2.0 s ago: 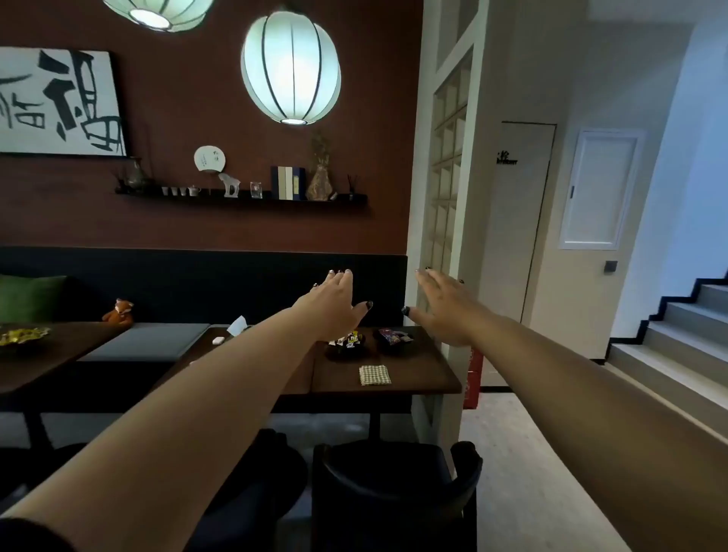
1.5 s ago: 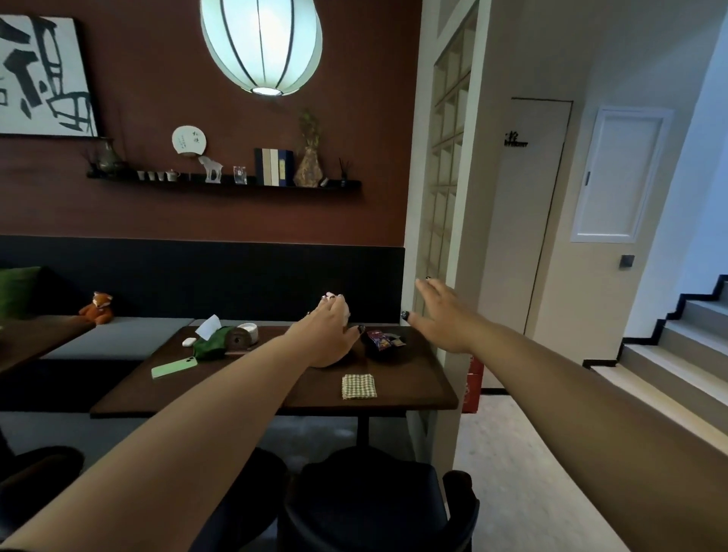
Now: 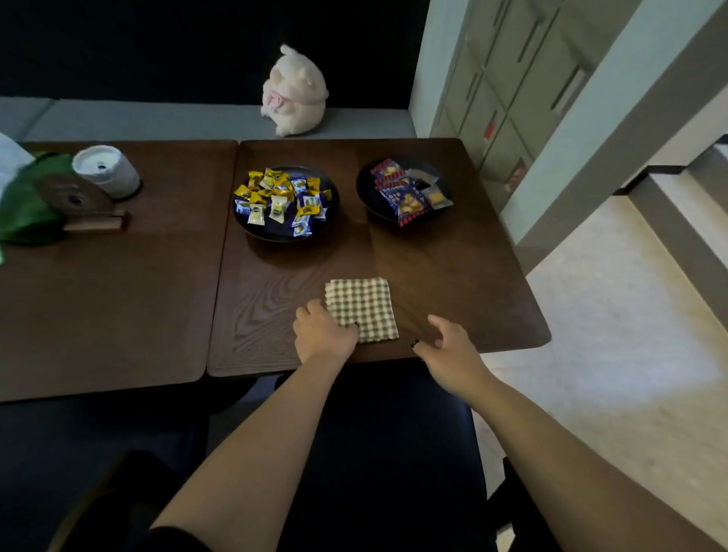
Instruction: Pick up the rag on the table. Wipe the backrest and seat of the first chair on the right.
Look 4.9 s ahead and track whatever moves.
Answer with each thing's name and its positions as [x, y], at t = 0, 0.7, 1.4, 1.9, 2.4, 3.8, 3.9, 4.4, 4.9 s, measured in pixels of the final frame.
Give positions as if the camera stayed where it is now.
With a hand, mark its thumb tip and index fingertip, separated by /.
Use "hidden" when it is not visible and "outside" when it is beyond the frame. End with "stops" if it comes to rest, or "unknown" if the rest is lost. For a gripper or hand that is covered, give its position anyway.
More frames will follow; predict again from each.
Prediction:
beige checkered rag: [362, 308] [391, 347] hidden hidden hidden [554, 534] [549, 533] [544, 480] [533, 482]
left hand: [354, 325]/[320, 304] [389, 391]/[386, 385] unknown
right hand: [414, 339]/[429, 311] [436, 338]/[425, 326] unknown

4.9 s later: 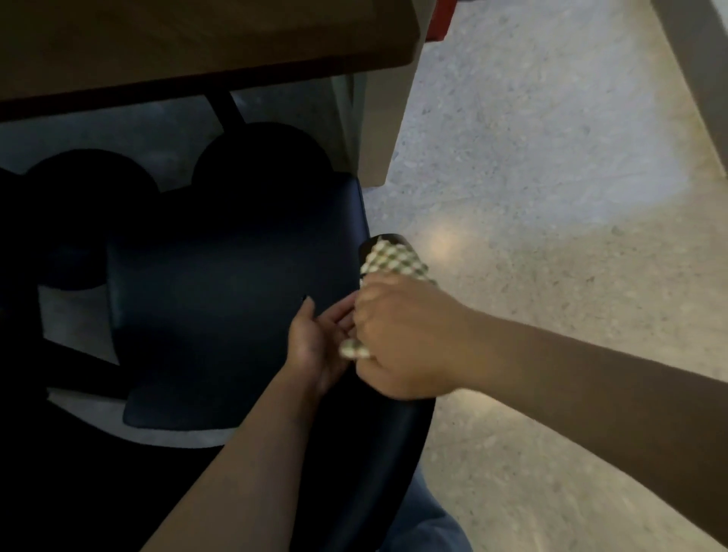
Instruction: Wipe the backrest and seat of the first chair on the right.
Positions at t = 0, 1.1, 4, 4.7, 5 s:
beige checkered rag: [389, 269] [412, 233] [426, 315] [401, 274] [399, 280]
left hand: [312, 297]/[362, 303] [392, 253]/[390, 256] [442, 306]/[374, 289] [393, 347]/[397, 334] [381, 337]/[372, 306]
right hand: [350, 345]/[380, 344] [407, 237]/[385, 229] [422, 329]/[426, 298] [412, 289]/[373, 257] [398, 307]/[381, 274]

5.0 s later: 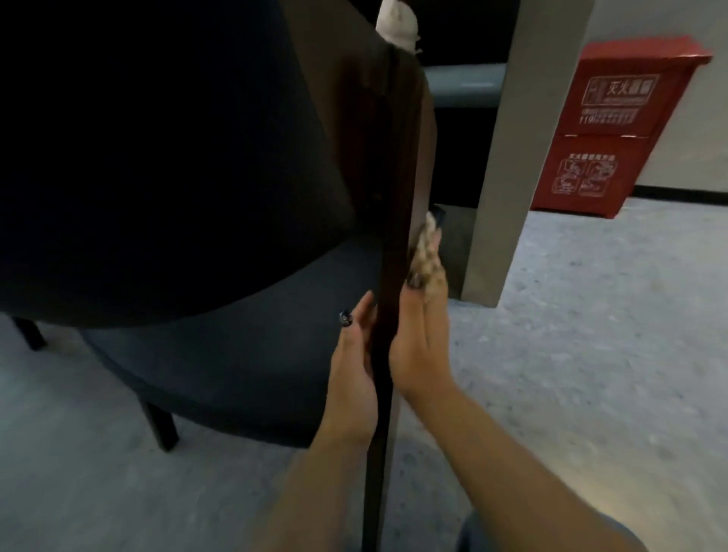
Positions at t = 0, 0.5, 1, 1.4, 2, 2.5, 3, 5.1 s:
beige checkered rag: [425, 250] [412, 293] [434, 178] [397, 247] [402, 249] [406, 401] [422, 218] hidden
left hand: [354, 307]/[377, 292] [328, 330]/[360, 309] [322, 321]/[384, 322] [284, 313]/[316, 301] [330, 347]/[330, 322] [351, 320]/[359, 288] [339, 310]/[367, 304] outside/[14, 241]
right hand: [403, 274]/[408, 249] [422, 296]/[394, 298] [401, 260]/[374, 221] [370, 315]/[397, 314] [402, 287]/[375, 250] [395, 410]/[390, 393] [414, 247]/[429, 213] unknown

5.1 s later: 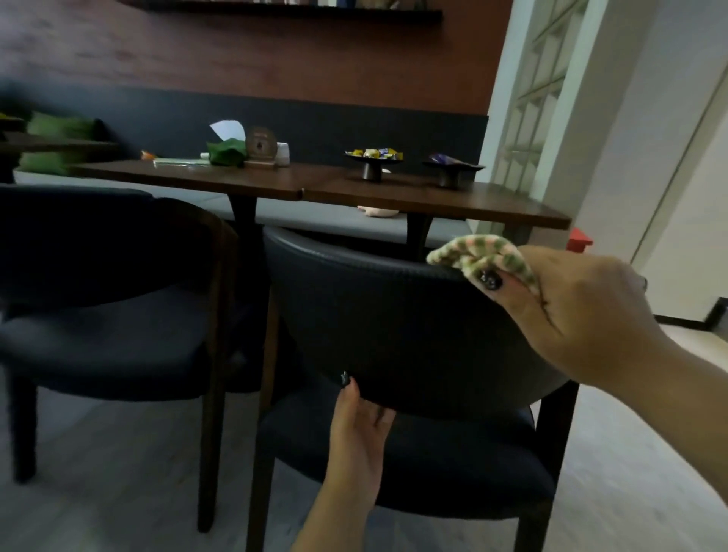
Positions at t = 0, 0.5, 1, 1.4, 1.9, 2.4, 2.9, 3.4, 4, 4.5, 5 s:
beige checkered rag: [483, 257] [346, 234] [251, 218] [528, 263] [644, 256] [622, 281] [584, 361] [624, 305] [612, 309] [624, 293] [625, 275]

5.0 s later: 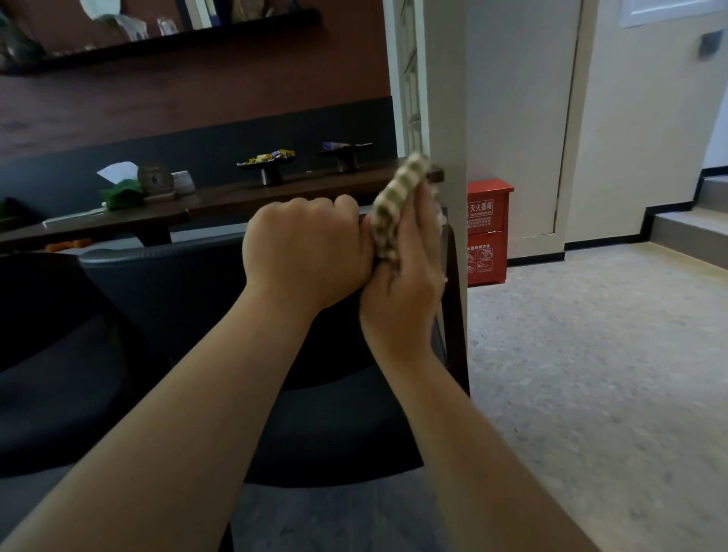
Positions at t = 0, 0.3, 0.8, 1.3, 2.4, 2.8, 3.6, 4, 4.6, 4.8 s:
beige checkered rag: [397, 205] [396, 312] [368, 308] [341, 240] [228, 239] [273, 322] [235, 333] [255, 336] [154, 262] [203, 322]
left hand: [367, 199]/[334, 238] [331, 208]/[313, 242] [223, 215]/[223, 248] [206, 239]/[196, 213] [140, 365]/[188, 357] [154, 377]/[198, 364] [169, 389]/[204, 385] [182, 399]/[245, 370] [197, 397]/[249, 365] [193, 404]/[249, 370]
right hand: [386, 239]/[408, 198] [387, 341]/[392, 292] [363, 340]/[328, 322] [321, 282]/[290, 260] [241, 271]/[213, 255] [277, 360]/[243, 347] [226, 368]/[205, 355] [236, 371]/[212, 347] [144, 284]/[107, 249] [187, 351]/[165, 323]

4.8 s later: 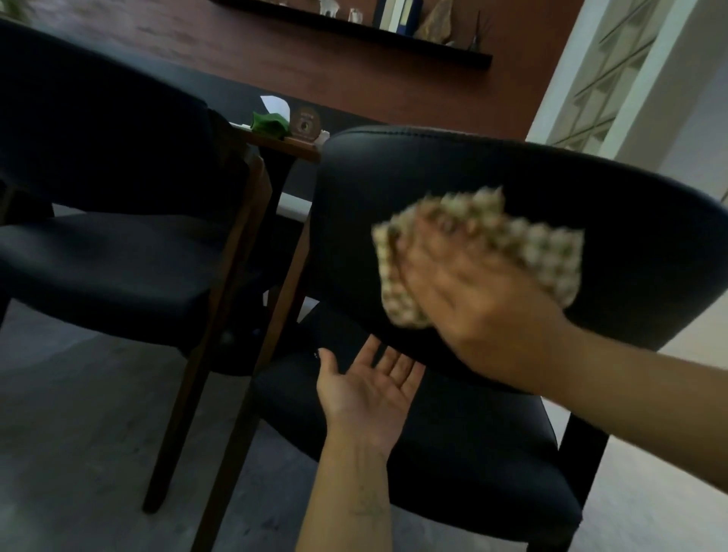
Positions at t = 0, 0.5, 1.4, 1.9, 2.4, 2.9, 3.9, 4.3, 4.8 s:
beige checkered rag: [472, 250] [458, 120] [391, 197] [340, 122] [336, 243] [329, 197] [297, 292] [286, 311] [275, 367]
left hand: [329, 338]/[388, 333] [315, 342]/[382, 331] [292, 312]/[370, 309] [267, 302]/[357, 311] [260, 301]/[348, 302] [265, 312]/[353, 312] [205, 410]/[237, 392] [234, 423]/[261, 410] [234, 430]/[279, 413]
right hand: [433, 273]/[416, 233] [422, 145]/[408, 104] [352, 235]/[350, 202] [321, 164]/[312, 124] [307, 281]/[319, 261] [300, 245]/[305, 234] [263, 326]/[276, 325] [270, 337]/[270, 312] [254, 405]/[241, 394]

